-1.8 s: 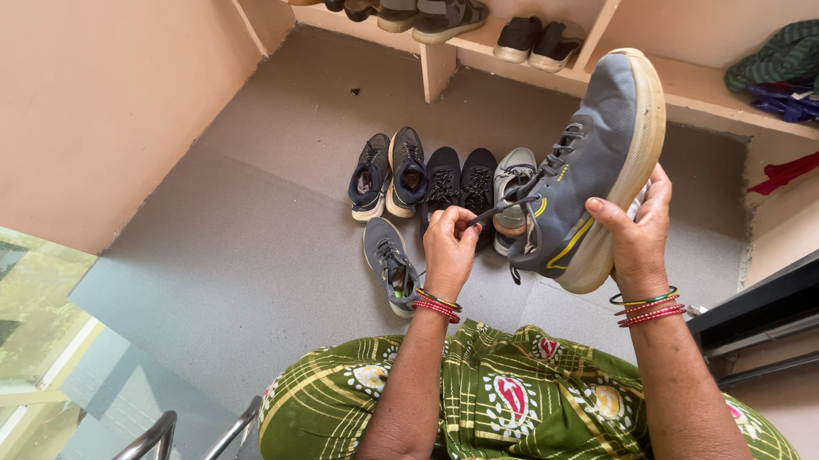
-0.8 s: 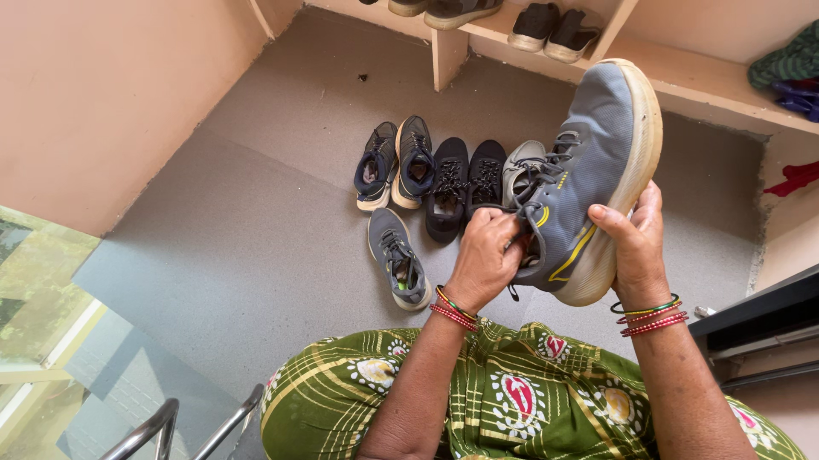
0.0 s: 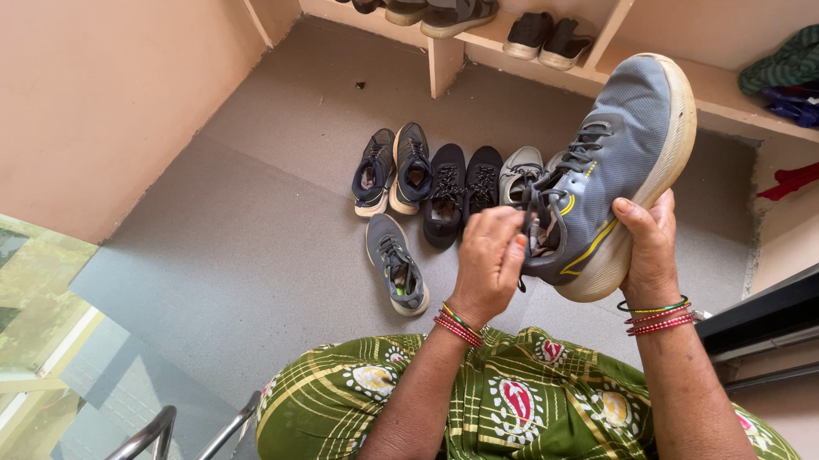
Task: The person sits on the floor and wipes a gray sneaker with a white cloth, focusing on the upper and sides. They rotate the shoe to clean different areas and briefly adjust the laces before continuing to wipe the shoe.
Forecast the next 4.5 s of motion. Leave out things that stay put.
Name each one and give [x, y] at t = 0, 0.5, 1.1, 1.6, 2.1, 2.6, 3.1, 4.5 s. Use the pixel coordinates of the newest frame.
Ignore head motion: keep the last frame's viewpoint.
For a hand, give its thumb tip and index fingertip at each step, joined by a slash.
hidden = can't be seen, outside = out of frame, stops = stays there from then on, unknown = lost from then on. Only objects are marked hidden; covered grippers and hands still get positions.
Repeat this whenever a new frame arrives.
gray sneaker with yellow stripe: [612, 179] [613, 178] [602, 179] [571, 200] [601, 194] [607, 191] [618, 183] [598, 186]
left hand: [520, 239]/[524, 218] [515, 238]/[520, 206] [505, 240]/[507, 234] [518, 232]/[517, 220] [536, 249]/[530, 242] [486, 243]/[491, 195] [493, 229]/[494, 228] [496, 226]/[483, 202]
right hand: [623, 202]/[636, 169] [629, 199]/[640, 166] [616, 200]/[632, 166] [584, 216]/[600, 179] [613, 212]/[621, 179] [625, 207]/[623, 175] [638, 201]/[638, 171] [615, 203]/[625, 175]

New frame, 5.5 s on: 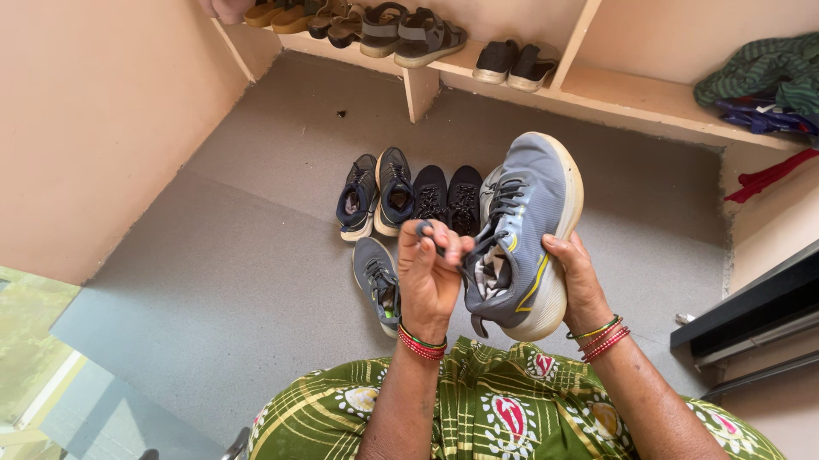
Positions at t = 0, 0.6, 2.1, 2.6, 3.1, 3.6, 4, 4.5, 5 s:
gray sneaker with yellow stripe: [526, 236] [538, 223] [502, 248] [546, 208] [537, 218] [541, 225] [538, 226] [530, 227] [505, 237]
left hand: [424, 246]/[427, 235] [477, 249]/[482, 241] [464, 254]/[445, 221] [471, 248]/[464, 232] [477, 244]/[472, 239] [474, 248]/[479, 228] [476, 236]/[468, 232] [464, 234]/[455, 206] [474, 252]/[493, 247]
right hand: [548, 237]/[541, 215] [560, 226]/[557, 210] [518, 255]/[520, 227] [571, 215]/[560, 192] [559, 224]/[554, 200] [562, 233]/[554, 207] [558, 233]/[554, 206] [560, 230]/[543, 206] [543, 229]/[567, 203]

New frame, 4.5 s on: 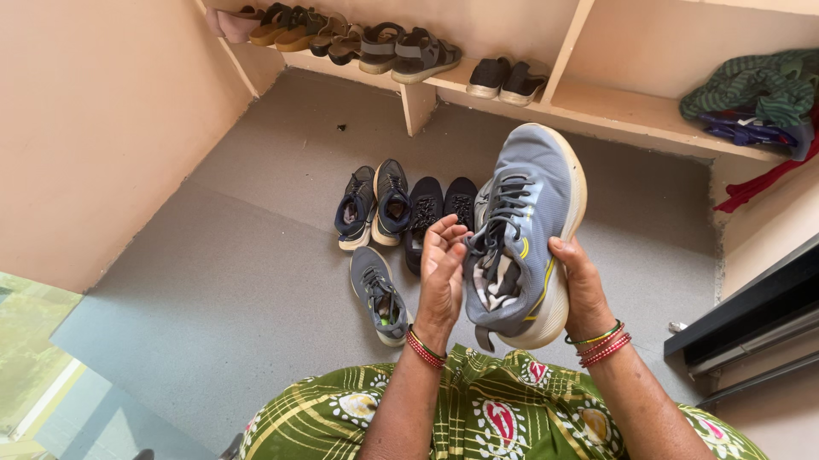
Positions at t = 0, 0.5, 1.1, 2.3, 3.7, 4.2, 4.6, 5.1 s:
gray sneaker with yellow stripe: [526, 236] [502, 247] [492, 260] [506, 263] [471, 229] [449, 226] [444, 225] [483, 232]
white cloth: hidden [561, 229] [528, 204] [572, 183] [490, 237] [487, 243] [477, 249] [493, 239]
left hand: [461, 243]/[453, 216] [472, 261]/[491, 257] [465, 277]/[473, 232] [456, 286]/[476, 240] [439, 253]/[456, 252] [422, 243]/[434, 239] [418, 245]/[428, 241] [450, 254]/[454, 220]
right hand: [554, 239]/[539, 216] [539, 238]/[562, 214] [509, 226]/[514, 198] [561, 203]/[569, 174] [479, 274]/[478, 239] [489, 270]/[488, 236] [468, 289]/[469, 251] [468, 280]/[486, 227]

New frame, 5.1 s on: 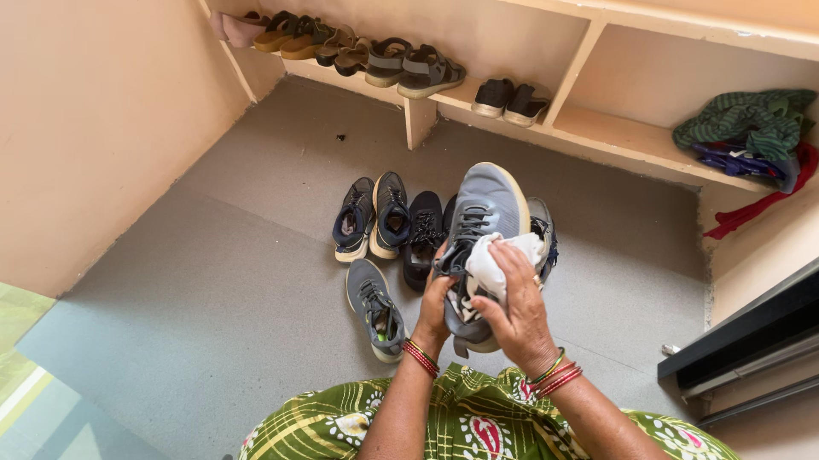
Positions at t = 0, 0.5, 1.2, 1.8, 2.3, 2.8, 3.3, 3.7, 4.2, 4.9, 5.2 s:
gray sneaker with yellow stripe: [486, 250] [436, 239] [426, 250] [433, 238] [480, 244] [522, 270] [480, 254] [465, 245] [435, 247] [419, 263] [430, 263]
white cloth: [500, 259] [468, 283] [506, 268] [501, 261] [526, 261] [555, 215] [521, 257] [512, 267] [491, 274] [485, 264] [483, 270]
left hand: [453, 271]/[457, 237] [418, 263]/[432, 252] [395, 263]/[422, 236] [431, 256]/[399, 241] [467, 259]/[451, 228] [505, 284]/[495, 242] [468, 264]/[456, 237] [450, 260]/[431, 233] [418, 258]/[437, 252] [386, 264]/[417, 244] [392, 261]/[428, 240]
right hand: [474, 299]/[494, 247] [443, 348]/[462, 283] [464, 313]/[498, 236] [460, 313]/[480, 260] [487, 291]/[475, 264] [538, 236]/[544, 212] [487, 284]/[476, 248] [481, 298]/[469, 261] [464, 321]/[441, 288] [487, 294]/[472, 280] [484, 290]/[482, 271]

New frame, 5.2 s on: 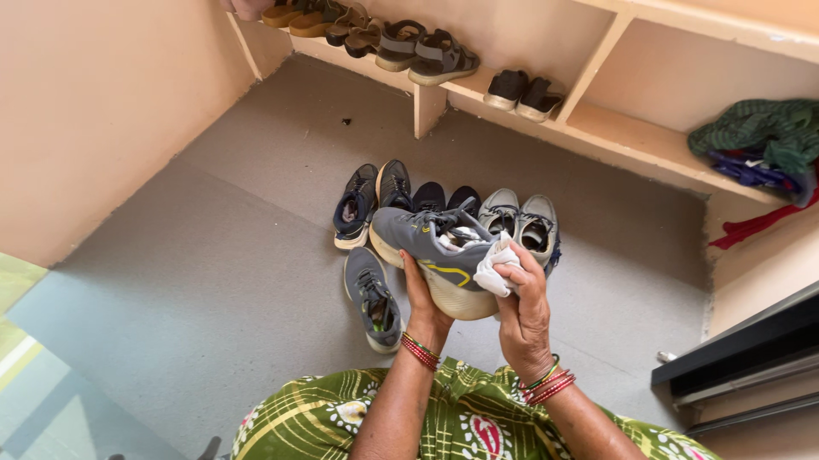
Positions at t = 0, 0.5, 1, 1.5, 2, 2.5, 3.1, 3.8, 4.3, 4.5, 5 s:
gray sneaker with yellow stripe: [440, 256] [471, 268] [511, 284] [510, 296] [523, 311] [496, 284] [477, 272] [489, 295] [475, 287] [463, 275] [477, 285]
white cloth: [498, 266] [528, 267] [548, 248] [525, 241] [585, 234] [524, 239] [490, 254] [499, 220] [488, 231] [470, 236] [488, 224]
left hand: [401, 251]/[438, 232] [441, 246]/[481, 239] [482, 261]/[519, 267] [516, 303]/[484, 251] [526, 358]/[493, 267] [488, 295]/[469, 246] [473, 277]/[469, 250] [486, 303]/[467, 249] [463, 291]/[454, 253] [451, 279]/[449, 251] [473, 289]/[454, 245]
right hand: [498, 286]/[497, 268] [527, 283]/[524, 262] [549, 263]/[542, 244] [503, 269]/[529, 220] [604, 239]/[570, 215] [520, 246]/[509, 234] [486, 285]/[496, 251] [486, 242]/[503, 197] [476, 245]/[501, 196] [464, 263]/[468, 226] [478, 261]/[488, 219]

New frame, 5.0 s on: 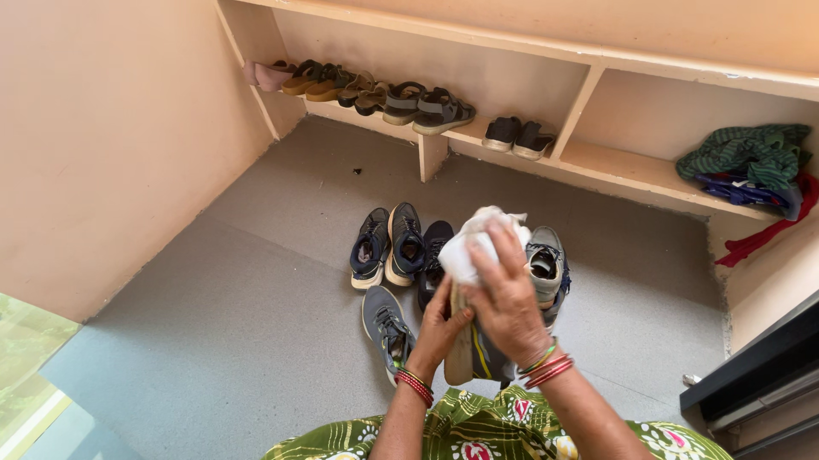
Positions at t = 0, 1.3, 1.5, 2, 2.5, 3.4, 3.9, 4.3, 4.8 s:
gray sneaker with yellow stripe: [477, 307] [467, 289] [465, 291] [460, 292] [458, 296] [472, 299] [471, 308] [454, 289] [500, 314]
white cloth: [477, 244] [505, 245] [482, 251] [492, 243] [479, 270] [504, 259] [500, 246] [498, 257] [516, 251]
left hand: [473, 310]/[454, 270] [453, 303]/[450, 267] [460, 303]/[448, 263] [444, 298]/[442, 272] [434, 296]/[446, 283] [446, 300]/[456, 281] [442, 294]/[466, 288] [421, 282]/[448, 277] [499, 320]/[471, 267]
right hand: [471, 278]/[477, 239] [500, 252]/[510, 237] [466, 280]/[486, 232] [492, 268]/[494, 235] [485, 292]/[479, 267] [504, 266]/[503, 250] [498, 264]/[499, 233] [500, 267]/[493, 253] [479, 283]/[490, 237]

